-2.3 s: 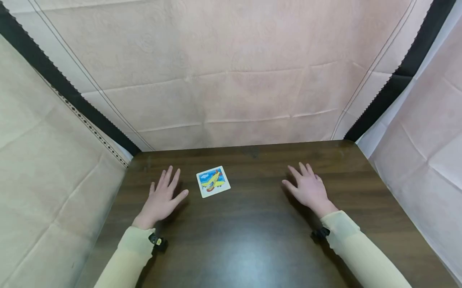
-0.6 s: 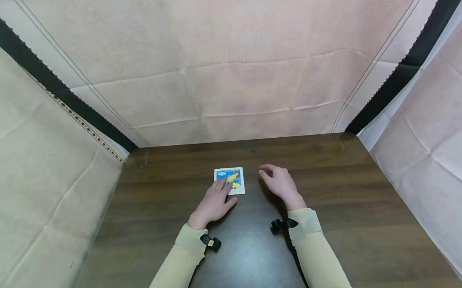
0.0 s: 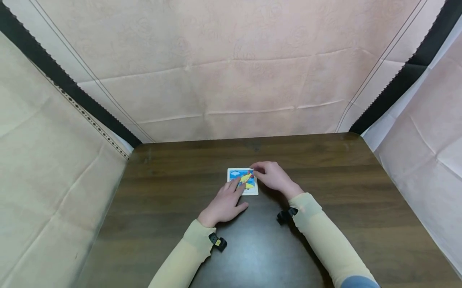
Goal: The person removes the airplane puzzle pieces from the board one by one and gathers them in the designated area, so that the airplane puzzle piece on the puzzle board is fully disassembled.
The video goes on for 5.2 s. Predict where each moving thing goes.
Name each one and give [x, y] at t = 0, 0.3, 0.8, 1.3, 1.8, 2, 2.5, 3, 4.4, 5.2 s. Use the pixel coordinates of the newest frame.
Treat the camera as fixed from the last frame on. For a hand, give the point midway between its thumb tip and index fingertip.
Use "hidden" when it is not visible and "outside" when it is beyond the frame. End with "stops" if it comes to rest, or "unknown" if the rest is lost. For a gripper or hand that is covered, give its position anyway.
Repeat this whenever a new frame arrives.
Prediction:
right hand: [250, 171] [242, 169] [232, 171] [231, 171] [231, 170] [230, 170] [230, 170] [230, 170] [232, 167] [235, 162]

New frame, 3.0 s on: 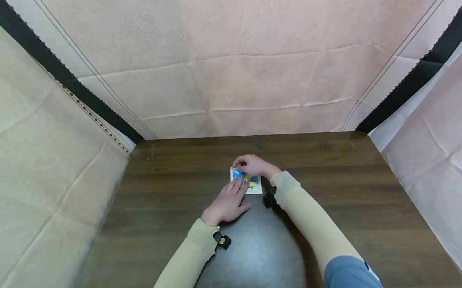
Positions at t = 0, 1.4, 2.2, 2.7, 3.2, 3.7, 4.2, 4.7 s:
blue corner puzzle piece with cloud: [237, 173] [237, 169] [239, 164] [239, 164] [242, 163] [259, 162] [273, 159] [278, 161]
right hand: [233, 168] [235, 165] [238, 161] [238, 161] [242, 159] [260, 160] [274, 157] [277, 156]

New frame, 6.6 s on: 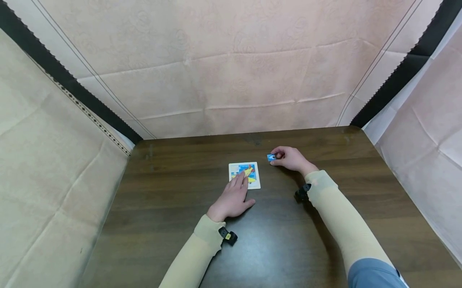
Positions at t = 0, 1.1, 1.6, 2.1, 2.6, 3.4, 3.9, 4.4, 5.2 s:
right hand: [270, 158] [270, 158] [270, 158] [270, 158] [270, 159] [251, 158] [242, 166] stops

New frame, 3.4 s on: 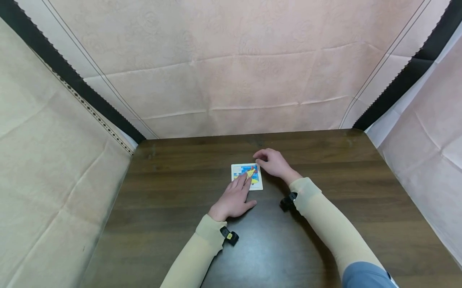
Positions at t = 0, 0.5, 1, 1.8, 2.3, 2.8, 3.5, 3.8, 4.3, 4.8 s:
right hand: [254, 159] [245, 167] stops

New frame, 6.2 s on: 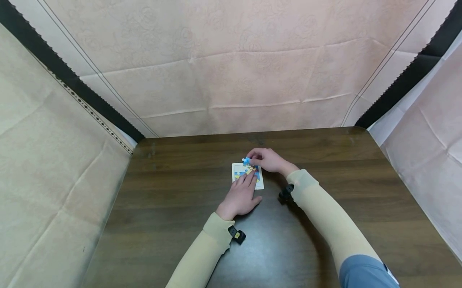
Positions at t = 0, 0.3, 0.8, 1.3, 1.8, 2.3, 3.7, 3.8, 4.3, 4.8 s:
blue edge puzzle piece: [247, 162] [250, 158] [269, 161] [288, 159] stops
right hand: [247, 160] [252, 157] [269, 156] [289, 154] [287, 156] [286, 158] [285, 158] [285, 158] [285, 158] [283, 151]

